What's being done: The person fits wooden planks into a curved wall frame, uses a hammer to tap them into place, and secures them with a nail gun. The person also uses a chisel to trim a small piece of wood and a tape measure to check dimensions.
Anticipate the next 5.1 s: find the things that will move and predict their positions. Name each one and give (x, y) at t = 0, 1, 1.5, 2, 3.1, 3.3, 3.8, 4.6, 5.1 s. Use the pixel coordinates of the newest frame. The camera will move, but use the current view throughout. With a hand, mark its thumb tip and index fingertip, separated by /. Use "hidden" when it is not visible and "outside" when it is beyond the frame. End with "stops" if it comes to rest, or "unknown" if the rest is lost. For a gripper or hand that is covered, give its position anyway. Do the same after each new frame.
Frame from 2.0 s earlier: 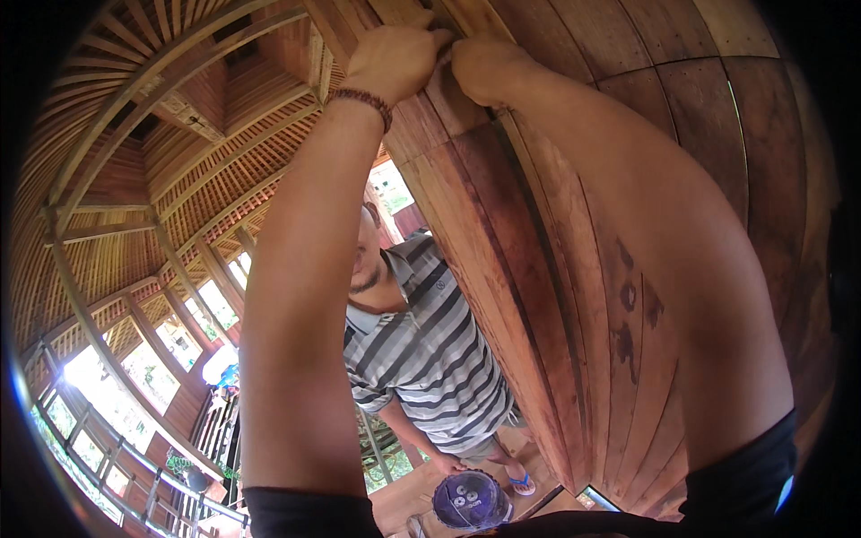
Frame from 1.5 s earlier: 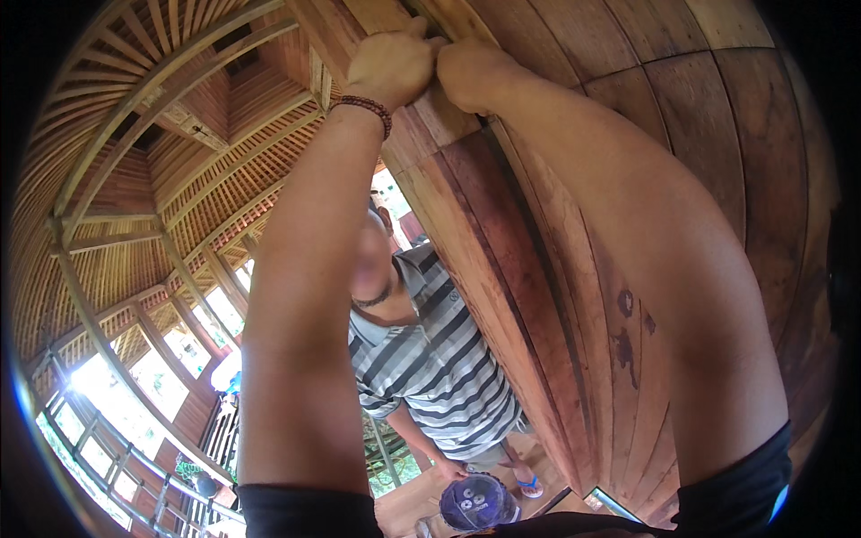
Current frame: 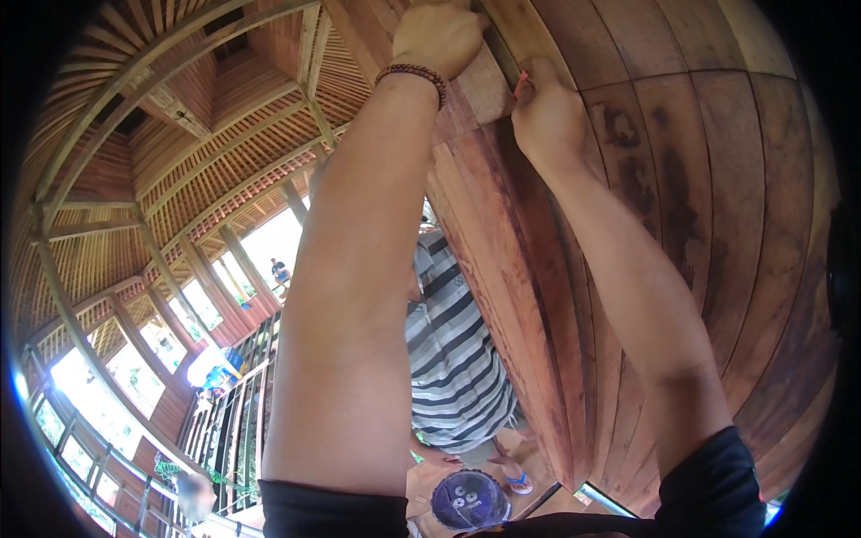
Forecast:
small red stick: (521, 83) (535, 121) (525, 139) (512, 114) hidden hidden hidden hidden hidden
left hand: (475, 27)/(470, 32) (508, 63)/(486, 57) (498, 59)/(478, 54) (498, 56)/(479, 52) (479, 10)/(473, 8) (479, 6)/(472, 7) outside/(471, 2) (476, 23)/(478, 14) (489, 79)/(506, 79)
right hand: (523, 84)/(526, 74) (534, 148)/(529, 128) (534, 151)/(536, 136) (535, 122)/(534, 118) (533, 77)/(537, 73) (535, 76)/(539, 72) (540, 81)/(539, 73) (533, 104)/(518, 108) (524, 134)/(510, 107)

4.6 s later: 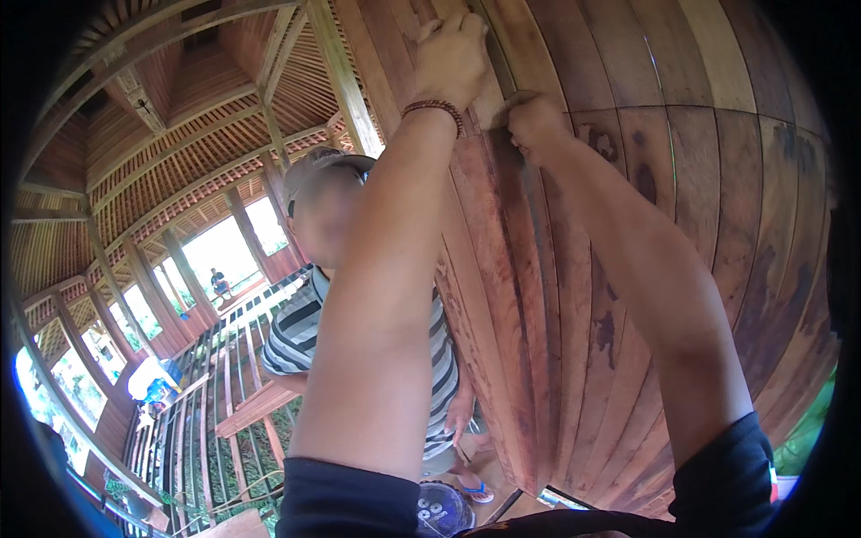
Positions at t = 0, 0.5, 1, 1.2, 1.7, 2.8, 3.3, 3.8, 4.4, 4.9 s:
left hand: (479, 34)/(481, 27) (478, 86)/(492, 88) (475, 99)/(486, 104) (476, 100)/(481, 104) (475, 96)/(477, 101) (477, 91)/(481, 96) (474, 85)/(476, 95) (479, 82)/(480, 92) (501, 102)/(493, 107) (501, 115)/(501, 121)
right hand: (511, 114)/(497, 116) (503, 140)/(490, 115) (495, 150)/(499, 112) (497, 181)/(507, 148) (479, 175)/(490, 141) (490, 152)/(495, 120) (486, 153)/(486, 121) (492, 158)/(492, 119) (513, 164)/(513, 131) (510, 173)/(513, 144)

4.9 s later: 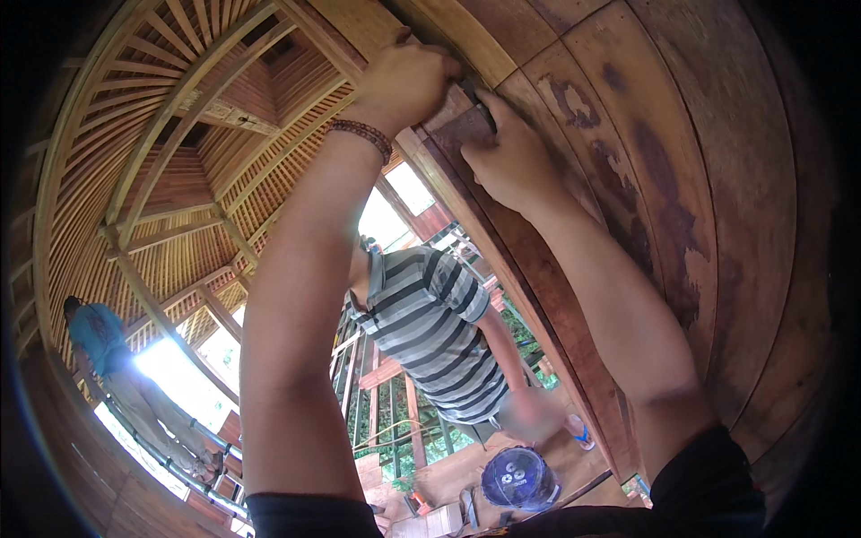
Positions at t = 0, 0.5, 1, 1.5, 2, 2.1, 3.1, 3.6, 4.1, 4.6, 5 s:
small red stick: hidden hidden hidden hidden (455, 191) (450, 198) (344, 271) (387, 243) (384, 203) (371, 214) (336, 243)
left hand: (437, 74)/(451, 78) (441, 62)/(461, 51) (493, 123)/(494, 93) (382, 100)/(376, 42) (339, 127)/(364, 86) (329, 135)/(348, 96) (288, 107)/(292, 86) (357, 81)/(353, 61) (356, 113)/(338, 65) (344, 105)/(340, 81) (316, 109)/(306, 89)
right hand: (467, 144)/(481, 99) (488, 145)/(499, 103) (469, 168)/(478, 156) (481, 165)/(472, 160) (462, 205)/(454, 185) (451, 211)/(444, 192) (368, 298)/(365, 286) (411, 261)/(408, 254) (408, 198)/(411, 193) (394, 208)/(394, 210) (353, 240)/(355, 241)

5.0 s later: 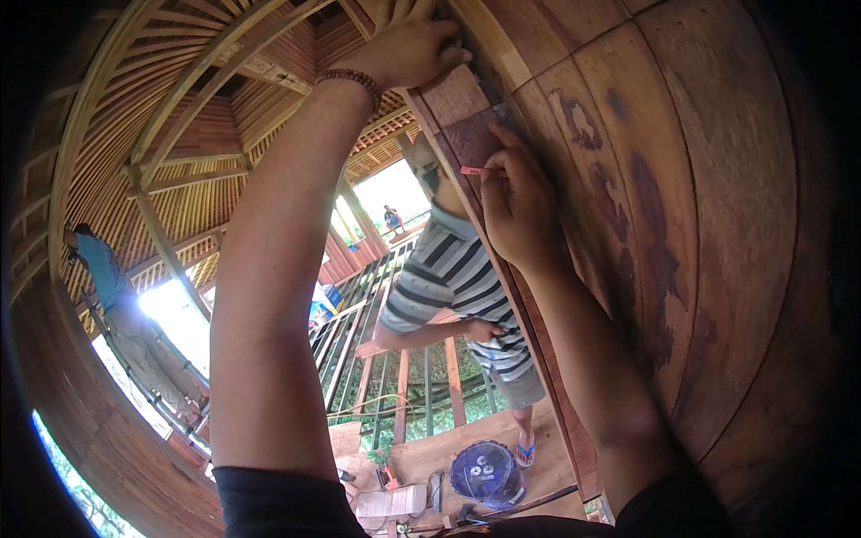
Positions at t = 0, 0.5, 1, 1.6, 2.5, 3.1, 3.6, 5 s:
small red stick: (474, 171) (479, 177) (484, 179) (482, 162) (528, 129) (581, 278) hidden hidden
left hand: (463, 60)/(451, 41) (479, 69)/(468, 60) (492, 74)/(485, 55) (438, 119)/(413, 76) (520, 490)/(543, 459) outside/(581, 516) (508, 518)/(507, 522) outside
right hand: (492, 171)/(492, 173) (495, 176)/(500, 179) (505, 180)/(501, 180) (500, 160)/(503, 161) (539, 137)/(537, 131) (595, 293)/(591, 287) (636, 521)/(639, 522) (530, 508)/(533, 508)

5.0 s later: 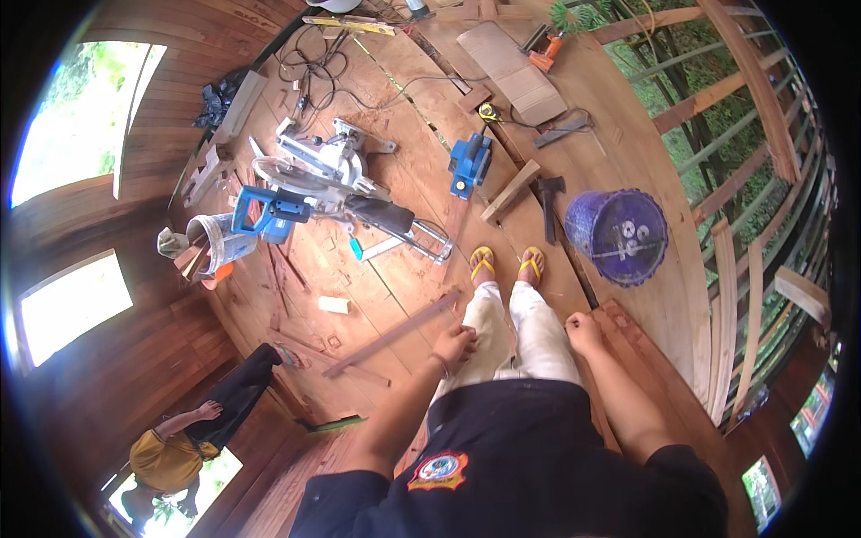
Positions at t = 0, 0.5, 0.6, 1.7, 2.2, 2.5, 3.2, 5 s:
small wooden wedge: hidden hidden hidden hidden (447, 107) (459, 137) hidden hidden
left hand: (472, 331)/(472, 329) (468, 288)/(463, 275) (463, 286)/(457, 274) (450, 299)/(441, 288) (456, 291)/(447, 280) (469, 297)/(466, 290) (667, 196)/(665, 187) unknown
right hand: (569, 322)/(569, 322) (516, 163)/(516, 165) (502, 141)/(502, 141) (457, 113)/(455, 110) (443, 117)/(442, 113) (464, 146)/(460, 142) outside unknown

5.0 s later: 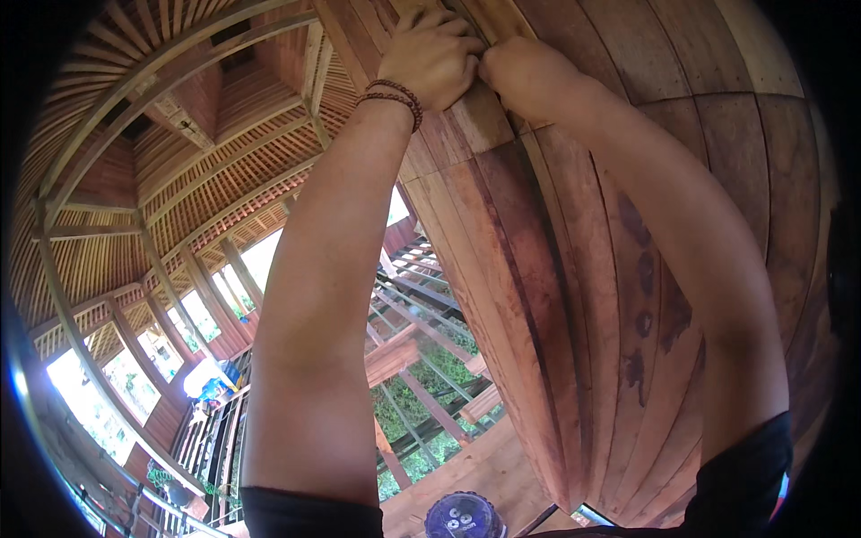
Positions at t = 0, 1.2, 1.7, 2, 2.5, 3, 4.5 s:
small wooden wedge: hidden (506, 83) (512, 87) (508, 85) (508, 130) (503, 128) (511, 133)
left hand: (473, 60)/(476, 51) (480, 52)/(480, 50) (479, 51)/(481, 49) (480, 56)/(483, 47) (472, 66)/(469, 56) (465, 78)/(470, 61) (450, 51)/(379, 49)
right hand: (501, 80)/(501, 82) (518, 94)/(500, 80) (509, 101)/(499, 93) (515, 112)/(506, 99) (517, 178)/(512, 134) (518, 185)/(509, 139) (523, 204)/(515, 143)

